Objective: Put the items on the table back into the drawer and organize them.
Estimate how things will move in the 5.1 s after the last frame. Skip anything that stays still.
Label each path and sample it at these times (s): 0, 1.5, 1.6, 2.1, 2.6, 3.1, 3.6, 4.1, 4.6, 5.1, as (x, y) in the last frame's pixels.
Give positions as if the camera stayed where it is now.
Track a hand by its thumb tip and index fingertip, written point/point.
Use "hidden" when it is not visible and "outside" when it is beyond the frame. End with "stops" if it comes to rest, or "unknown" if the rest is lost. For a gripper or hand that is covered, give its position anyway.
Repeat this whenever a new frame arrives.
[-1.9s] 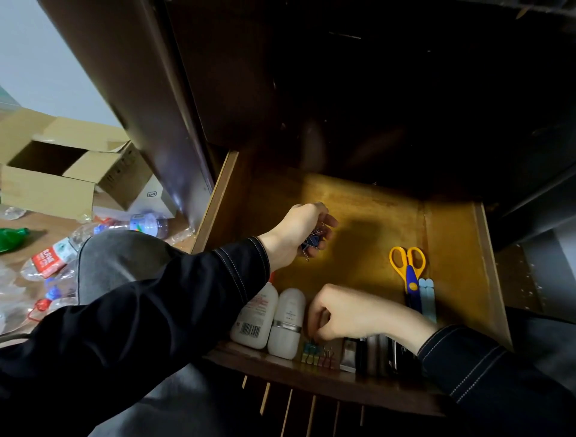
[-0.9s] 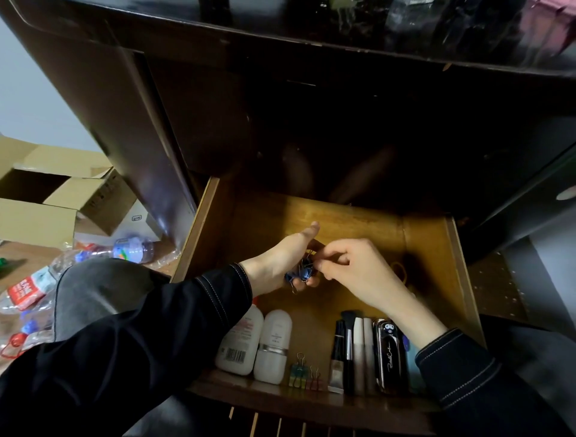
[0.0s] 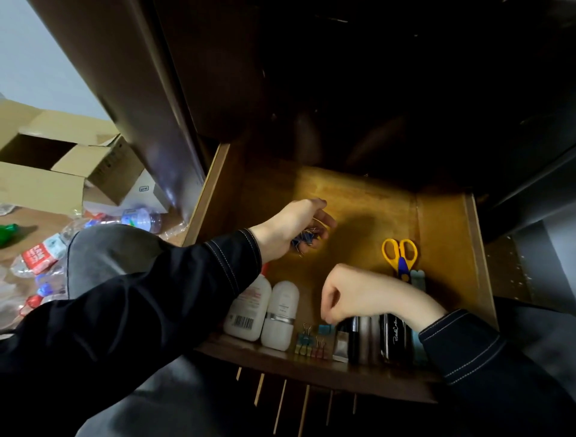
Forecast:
small teal binder clip: (325, 330) (320, 341) stops
small blue binder clip: hidden hidden hidden (316, 242) (321, 240) (339, 222) (342, 235) (314, 306) (309, 326) (306, 331)
small blue binder clip: (305, 238) (307, 238) (311, 238) (311, 235) (312, 232) (317, 237) (316, 238) (308, 229) stops
left hand: (323, 204)/(333, 226) (321, 208)/(331, 228) (318, 213)/(331, 229) (315, 218)/(325, 227) (315, 217)/(323, 222) (335, 219)/(343, 228) (341, 231)/(342, 228) (321, 215)/(322, 216) stops
right hand: (327, 318)/(323, 318) (319, 325)/(325, 329) (316, 300)/(331, 310) (319, 244)/(317, 235) (328, 236)/(326, 230) (342, 225)/(341, 217) (351, 219)/(345, 217) (323, 297)/(321, 302) (315, 316)/(315, 319) (312, 319)/(313, 320)

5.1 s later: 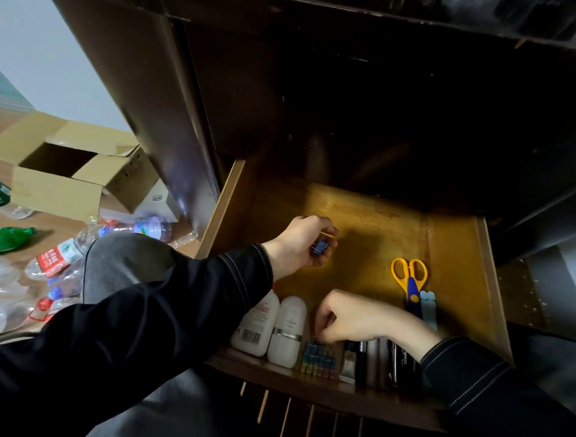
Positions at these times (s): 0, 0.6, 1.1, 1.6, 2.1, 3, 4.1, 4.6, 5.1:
small blue binder clip: (320, 247) (319, 248) (329, 249) (332, 261) (335, 258) (332, 344) (327, 351) stops
small pink binder clip: hidden hidden hidden hidden hidden (317, 239) (316, 239) (315, 239) (330, 253)
left hand: (331, 232)/(334, 235) (332, 233)/(334, 235) (317, 244)/(338, 237) (332, 244)/(336, 243) (326, 241)/(337, 237) (325, 233)/(335, 236) (325, 234)/(335, 237) (324, 232)/(334, 235) (344, 227)/(348, 250)
right hand: (319, 336)/(320, 338) (319, 338)/(323, 344) (343, 256)/(345, 268) (337, 255)/(339, 257) (340, 249)/(338, 252) (339, 336)/(337, 341) (314, 335)/(316, 334) (314, 320)/(323, 327) (336, 251)/(334, 243)

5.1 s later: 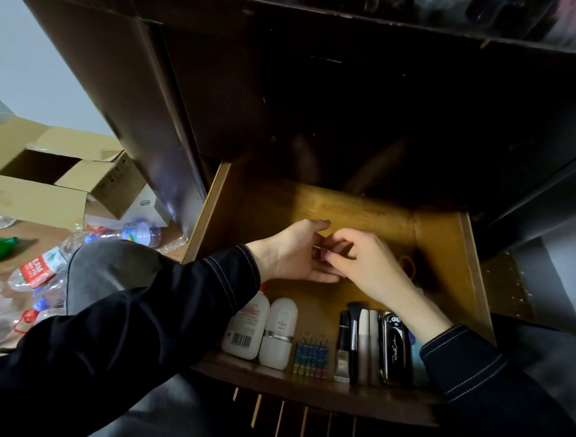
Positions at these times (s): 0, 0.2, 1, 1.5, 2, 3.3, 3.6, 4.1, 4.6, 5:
small pink binder clip: (319, 253) (326, 258) (307, 338) (306, 340) hidden hidden hidden hidden hidden (305, 339)
small blue binder clip: hidden hidden hidden hidden hidden hidden outside outside (341, 277) (327, 312)
small yellow binder clip: outside outside outside outside outside outside outside (465, 24) (326, 275) (316, 247)
left hand: (331, 227)/(337, 249) (332, 230)/(337, 250) (314, 225)/(320, 230) (314, 226)/(320, 230) (316, 214)/(324, 223) outside outside outside (346, 269)/(350, 266) (326, 237)/(328, 245)
right hand: (324, 250)/(323, 243) (325, 253)/(328, 255) (308, 328)/(310, 328) (302, 330)/(309, 332) (335, 241)/(331, 243) outside outside outside (338, 269)/(346, 263) (326, 305)/(330, 308)

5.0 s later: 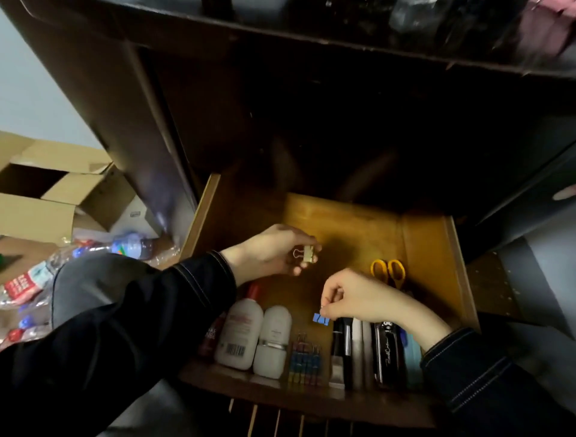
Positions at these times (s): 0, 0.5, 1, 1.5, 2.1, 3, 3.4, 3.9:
small blue binder clip: (320, 319) (315, 347) stops
small yellow binder clip: (308, 254) (296, 248) (298, 249) (297, 248) (305, 264) (319, 265) (313, 280) (312, 326)
left hand: (317, 244)/(319, 252) (298, 242)/(307, 246) (301, 243)/(309, 246) (300, 241)/(308, 244) (299, 260)/(311, 260) (308, 273)/(315, 261) (311, 272)/(311, 259) (301, 253)/(306, 253)
right hand: (319, 312)/(323, 314) (317, 335)/(318, 340) (317, 334)/(315, 343) (300, 332)/(302, 340) (318, 261)/(315, 253) (310, 269)/(317, 263) (307, 286)/(314, 279) (306, 316)/(314, 320)

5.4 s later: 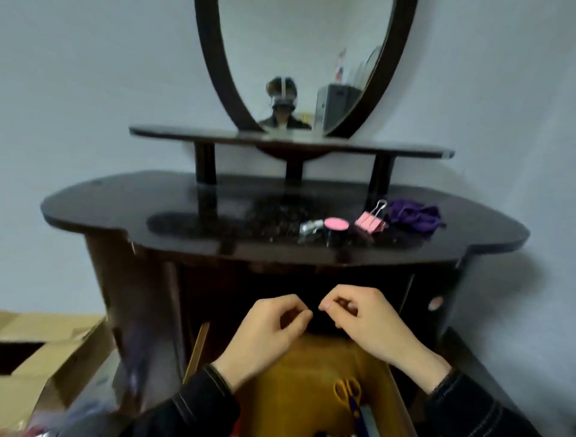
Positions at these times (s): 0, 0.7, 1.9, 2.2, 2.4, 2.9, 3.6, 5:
large pink binder clip: (370, 223) (366, 223) (334, 300) (308, 392) (297, 389) (295, 425) outside outside
round black jar with pink lid: (336, 227) (333, 224) (300, 293) (270, 374) (262, 362) (255, 351) (257, 356) (286, 364)
small clear glass bottle: (311, 228) hidden hidden hidden hidden (244, 370) (243, 377) (253, 394)
left hand: (311, 312)/(308, 322) (341, 231)/(337, 217) (321, 292)/(319, 296) (281, 364)/(280, 373) (269, 343)/(275, 363) (260, 342)/(261, 351) (264, 347)/(265, 356) (287, 361)/(283, 353)
right hand: (325, 302)/(320, 310) (383, 221)/(384, 215) (337, 282)/(335, 289) (301, 371)/(301, 377) (293, 372)/(292, 376) (290, 392)/(291, 400) (285, 409)/(289, 417) (298, 354)/(296, 351)

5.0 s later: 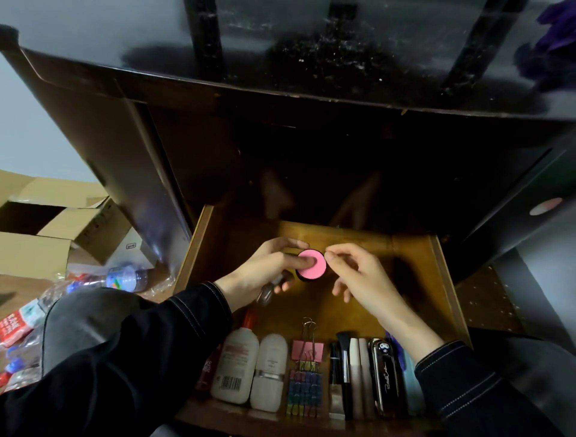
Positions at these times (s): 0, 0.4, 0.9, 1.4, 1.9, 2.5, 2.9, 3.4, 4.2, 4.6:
round black jar with pink lid: (311, 265) (300, 265) (281, 252) (227, 230) (221, 227) (219, 228) (268, 249) (350, 271) (362, 313) (361, 316)
small clear glass bottle: (268, 291) (308, 314) (304, 307) (252, 286) (240, 304) (235, 316) (235, 314) hidden hidden hidden
left hand: (313, 261)/(308, 251) (301, 259)/(299, 254) (281, 245)/(282, 247) (228, 229)/(234, 219) (221, 225)/(229, 216) (220, 226)/(228, 217) (266, 252)/(264, 227) (349, 270)/(341, 253) (333, 287)/(338, 288) (315, 290)/(323, 283)
right hand: (327, 255)/(326, 250) (326, 261)/(324, 259) (304, 305)/(305, 299) (262, 278)/(259, 275) (248, 281)/(250, 275) (245, 298)/(246, 292) (300, 263)/(295, 266) (360, 263)/(353, 255) (360, 301)/(358, 293) (358, 311)/(346, 298)

